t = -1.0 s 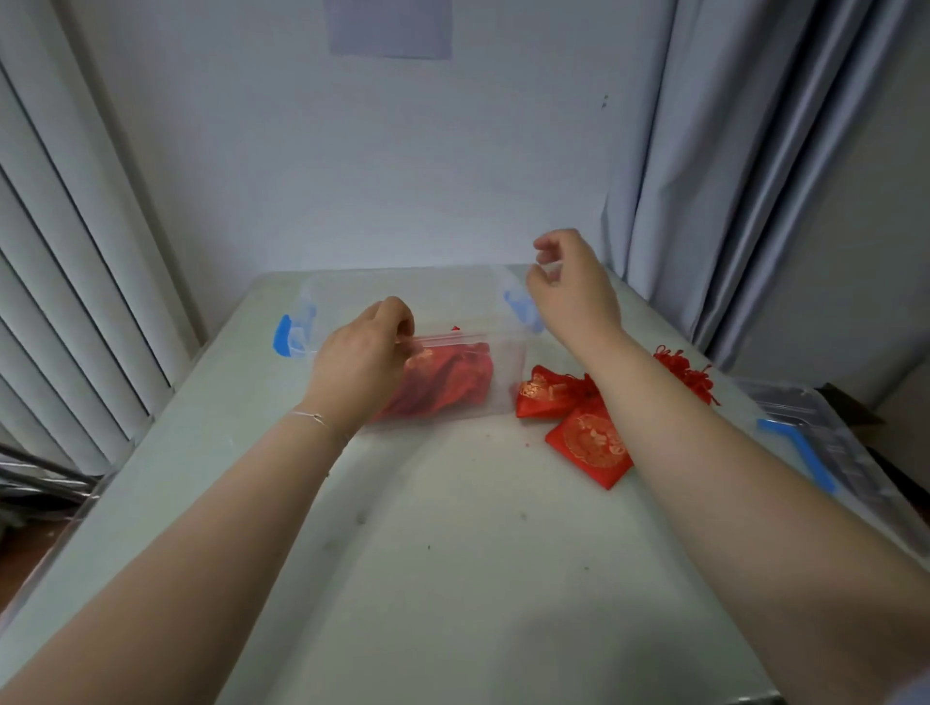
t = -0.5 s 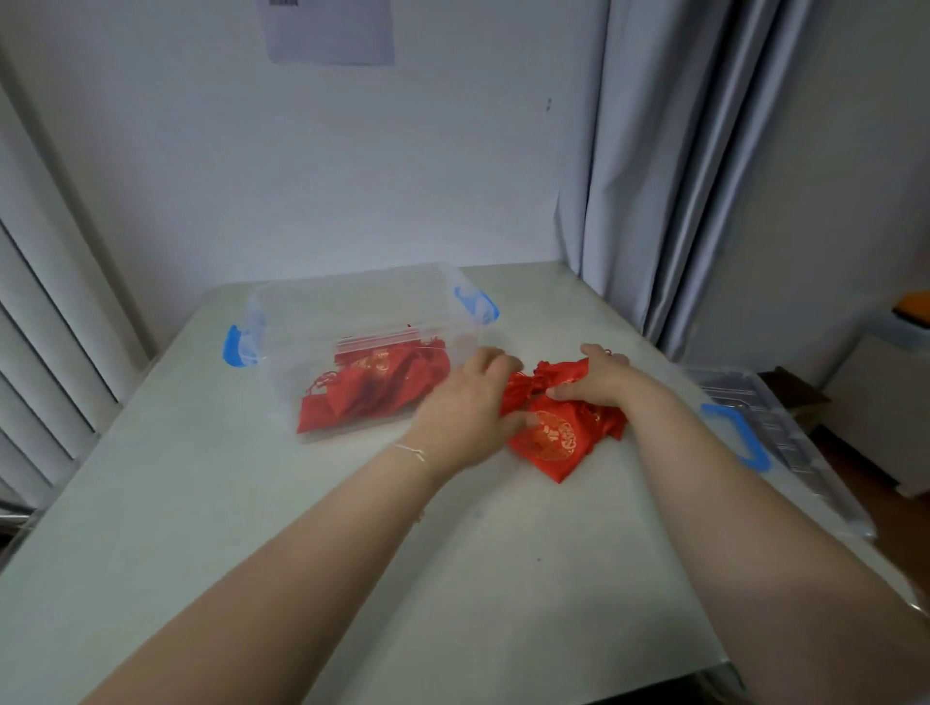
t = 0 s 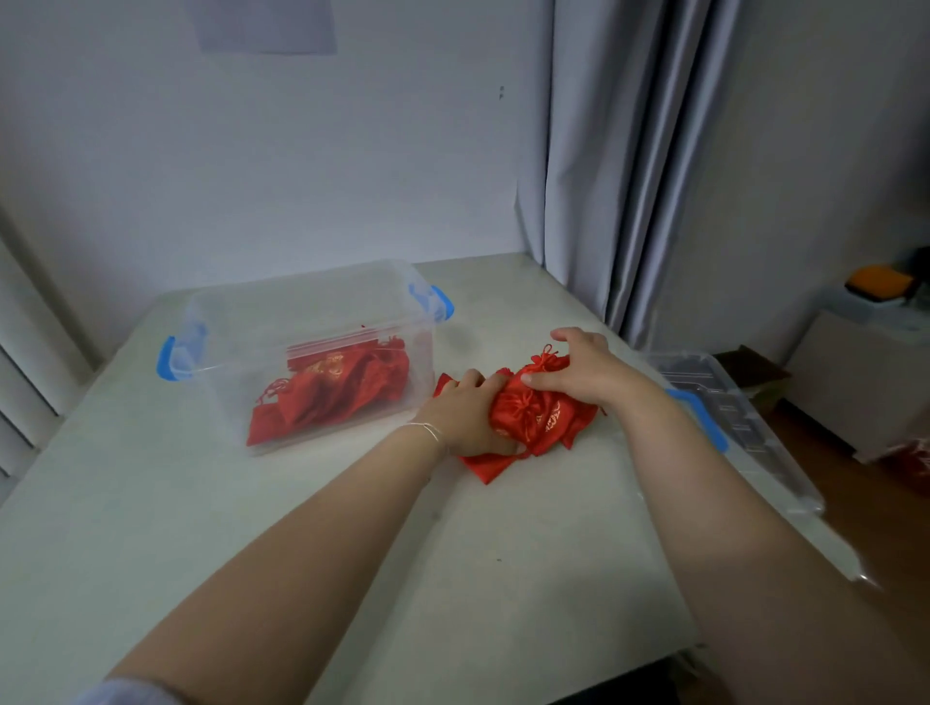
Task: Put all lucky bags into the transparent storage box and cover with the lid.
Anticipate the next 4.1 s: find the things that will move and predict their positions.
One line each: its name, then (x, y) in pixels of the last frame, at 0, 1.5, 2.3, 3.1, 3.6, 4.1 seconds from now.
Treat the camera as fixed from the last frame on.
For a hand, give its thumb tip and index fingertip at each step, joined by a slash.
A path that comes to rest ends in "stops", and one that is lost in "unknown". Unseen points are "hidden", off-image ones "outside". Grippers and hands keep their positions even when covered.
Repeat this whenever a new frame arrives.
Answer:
bunch of red lucky bags: (538, 407) (306, 317) (325, 344) (325, 344) hidden hidden
red lucky bag with gold emblem: (488, 459) (488, 459) (315, 271) hidden hidden hidden
transparent lid with blue handle: (715, 424) (715, 424) (715, 424) (643, 405) (212, 294) (251, 306)
left hand: (525, 451)/(507, 370) (294, 327)/(282, 270) (340, 344)/(336, 353) (339, 322)/(336, 335) (135, 274)/(173, 310) (203, 328)/(193, 319)
right hand: (521, 375)/(551, 333) (464, 277)/(460, 263) (362, 223)/(396, 212) (576, 376)/(585, 358) (347, 326)/(285, 309) (374, 290)/(393, 286)

